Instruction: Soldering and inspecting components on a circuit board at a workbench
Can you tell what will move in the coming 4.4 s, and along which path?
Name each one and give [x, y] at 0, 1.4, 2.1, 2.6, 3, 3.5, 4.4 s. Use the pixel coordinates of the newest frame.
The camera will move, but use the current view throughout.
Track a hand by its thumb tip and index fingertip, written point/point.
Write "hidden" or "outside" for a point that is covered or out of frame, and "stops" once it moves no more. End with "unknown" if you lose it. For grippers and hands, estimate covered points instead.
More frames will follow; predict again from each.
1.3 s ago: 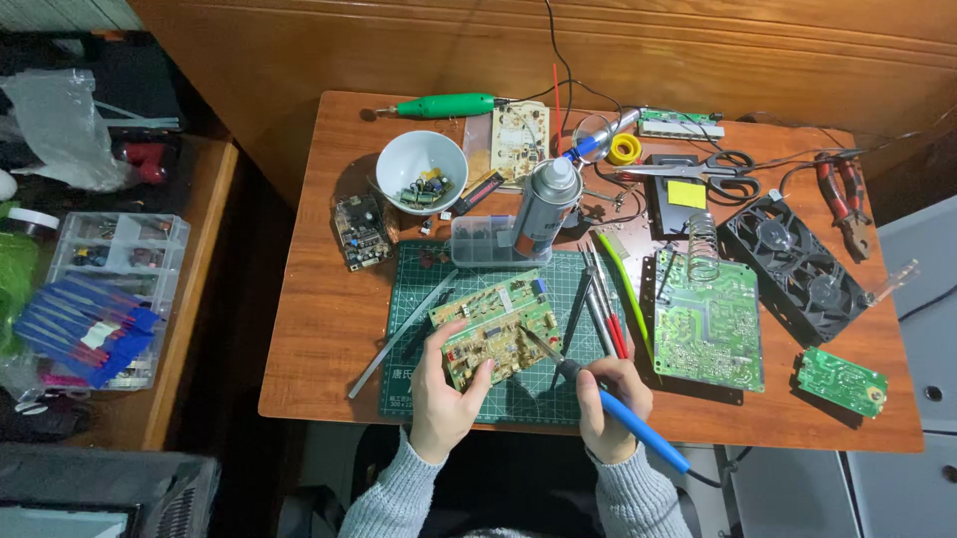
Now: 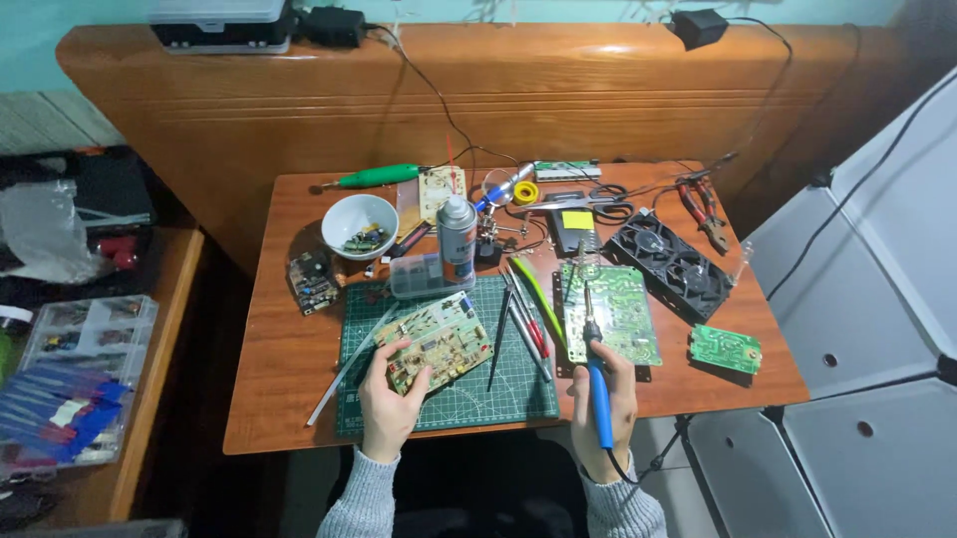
green and tan circuit board: [435, 344] [464, 343] stops
blue-handled soldering iron: [597, 380] [666, 315] stops
thin black brush: [498, 336] [498, 336] [533, 326] [511, 328] [533, 344] [534, 346] [534, 367]
left hand: [425, 368]/[408, 343] [456, 374]/[444, 351] [443, 371]/[431, 349] stops
right hand: [584, 371]/[594, 344] [587, 347]/[591, 315] [525, 357]/[531, 347] [531, 349]/[536, 323] [540, 343]/[545, 338] [509, 388]/[530, 334] [540, 359]/[526, 358]

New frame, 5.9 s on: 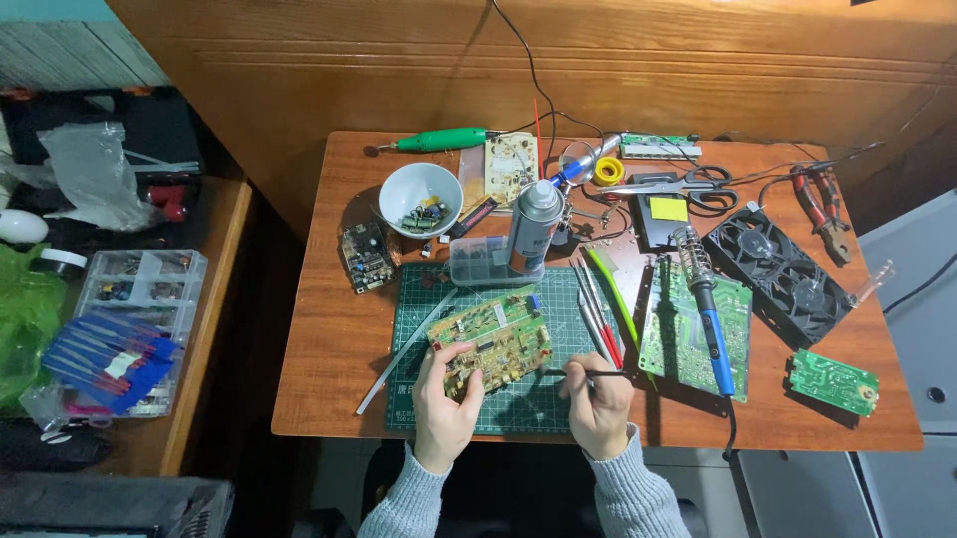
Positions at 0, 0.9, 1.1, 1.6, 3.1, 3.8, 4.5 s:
thin black brush: [589, 372] [592, 371] [591, 373] [593, 374] [609, 378] [598, 378] [578, 386]
left hand: [475, 369]/[469, 347] [475, 370]/[470, 346] [475, 370]/[470, 347] [475, 370]/[469, 347] [477, 371]/[464, 342] [466, 368]/[434, 341] [473, 364]/[457, 342]
right hand: [579, 366]/[561, 374] [581, 365]/[562, 368] [582, 366]/[563, 366] [583, 366]/[563, 366] [610, 376]/[588, 363] [593, 370]/[575, 353] [573, 375]/[554, 371]

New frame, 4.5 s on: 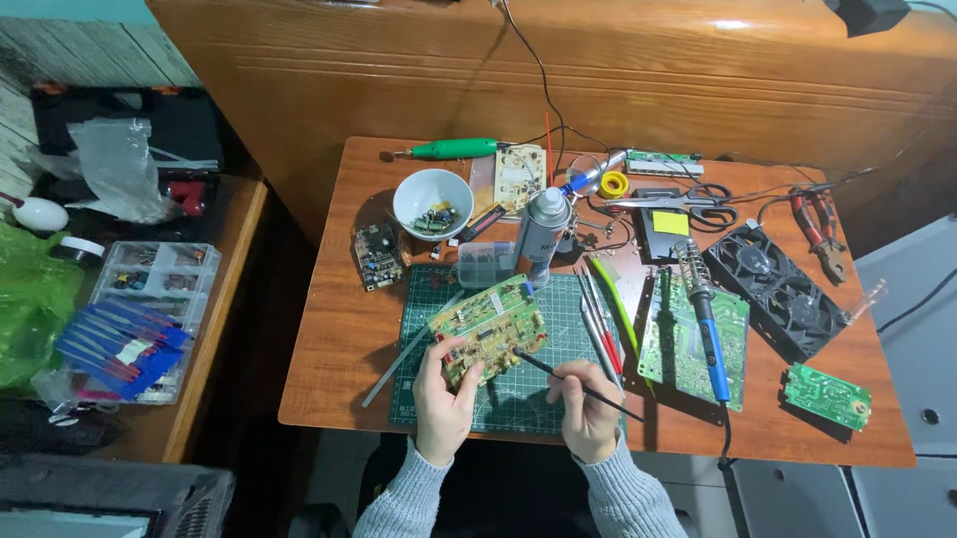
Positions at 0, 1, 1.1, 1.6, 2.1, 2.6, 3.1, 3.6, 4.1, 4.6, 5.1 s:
thin black brush: [579, 386] [576, 386] [572, 382] [580, 383] [578, 386] [575, 387] [576, 385] [600, 372] [592, 371] [589, 374] [581, 385]
left hand: [477, 362]/[463, 340] [478, 362]/[468, 343] [478, 363]/[468, 344] [479, 363]/[469, 346] [482, 364]/[470, 346] [483, 365]/[471, 345] [477, 362]/[455, 335] [470, 365]/[441, 333] [466, 364]/[435, 334] [469, 365]/[436, 333] [469, 364]/[443, 332]
right hand: [575, 375]/[556, 371] [572, 371]/[552, 375] [565, 370]/[548, 368] [575, 368]/[554, 373] [568, 371]/[549, 372] [564, 374]/[545, 378] [569, 371]/[553, 377] [593, 362]/[578, 347] [584, 360]/[561, 355] [564, 361]/[557, 366] [596, 383]/[554, 364]

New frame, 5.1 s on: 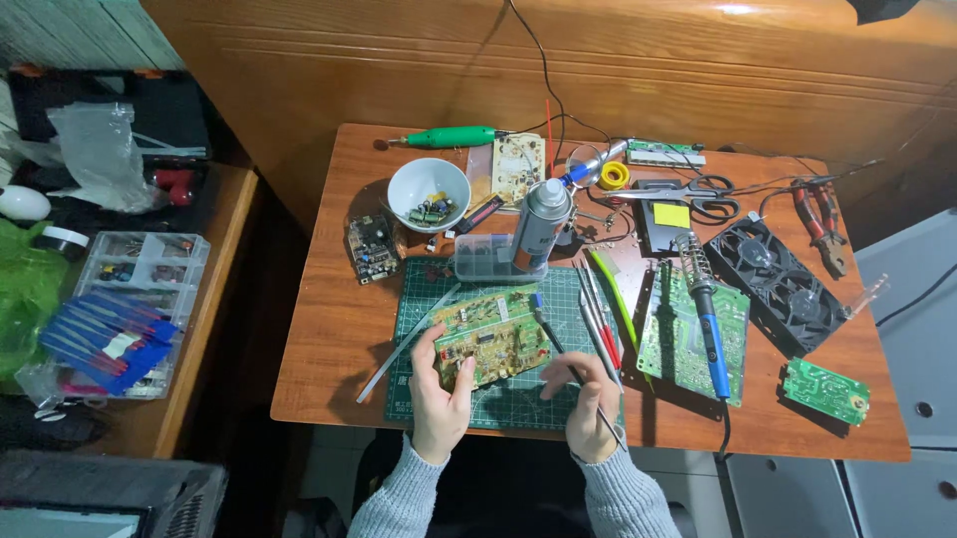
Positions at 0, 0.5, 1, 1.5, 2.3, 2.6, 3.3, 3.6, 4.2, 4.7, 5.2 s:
left hand: [467, 360]/[440, 327] [475, 361]/[459, 330] [474, 361]/[457, 328] [475, 362]/[457, 329] [477, 361]/[470, 339] [477, 361]/[467, 334] [480, 362]/[476, 344] stops
right hand: [597, 381]/[554, 360] [571, 362]/[550, 364] [584, 368]/[553, 373] [584, 369]/[553, 373] [590, 374]/[549, 373] [585, 369]/[547, 373] [569, 366]/[545, 374] stops

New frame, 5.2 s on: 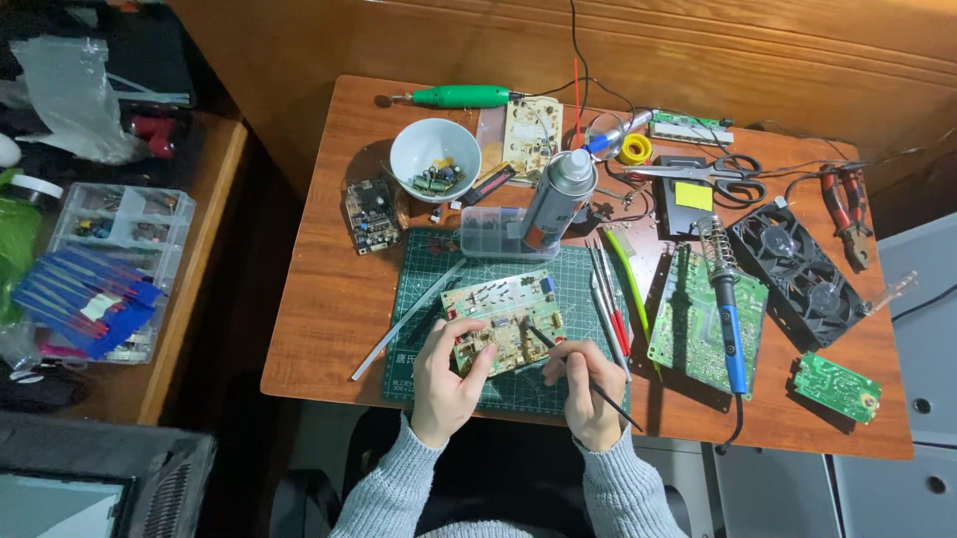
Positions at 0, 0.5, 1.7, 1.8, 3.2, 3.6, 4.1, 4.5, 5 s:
thin black brush: [585, 377] [585, 377] [606, 385] [611, 387] [592, 373] [591, 376] [599, 375] [588, 374] [593, 371]
right hand: [577, 351]/[550, 356] [574, 350]/[550, 358] [611, 365]/[574, 359] [620, 370]/[580, 359] [588, 349]/[551, 343] [588, 347]/[551, 344] [600, 346]/[568, 347] [586, 345]/[557, 353] [595, 341]/[563, 348]

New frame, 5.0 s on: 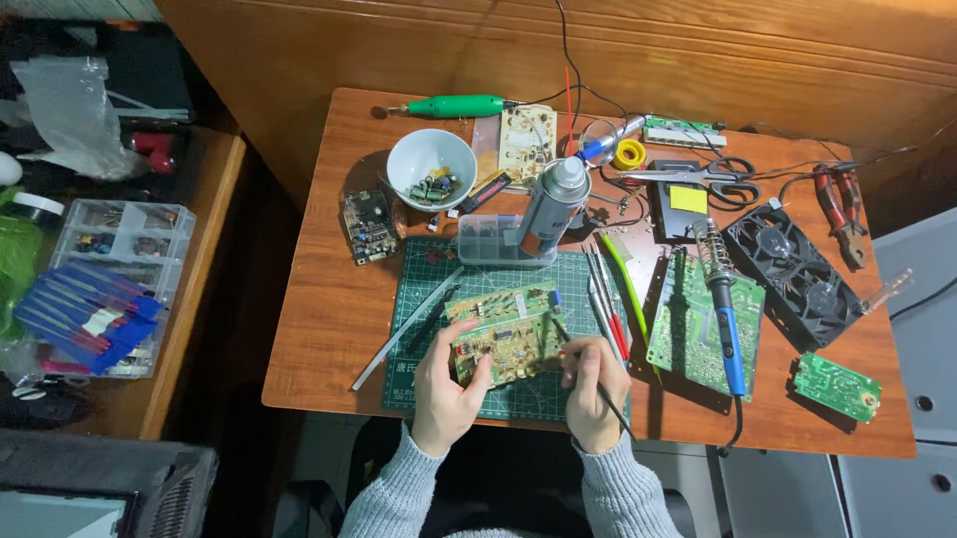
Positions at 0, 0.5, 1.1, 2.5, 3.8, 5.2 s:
right hand: [594, 346]/[562, 354] [586, 350]/[556, 358] [582, 351]/[550, 363] [586, 343]/[556, 352] [571, 346]/[548, 353] [568, 345]/[548, 352]

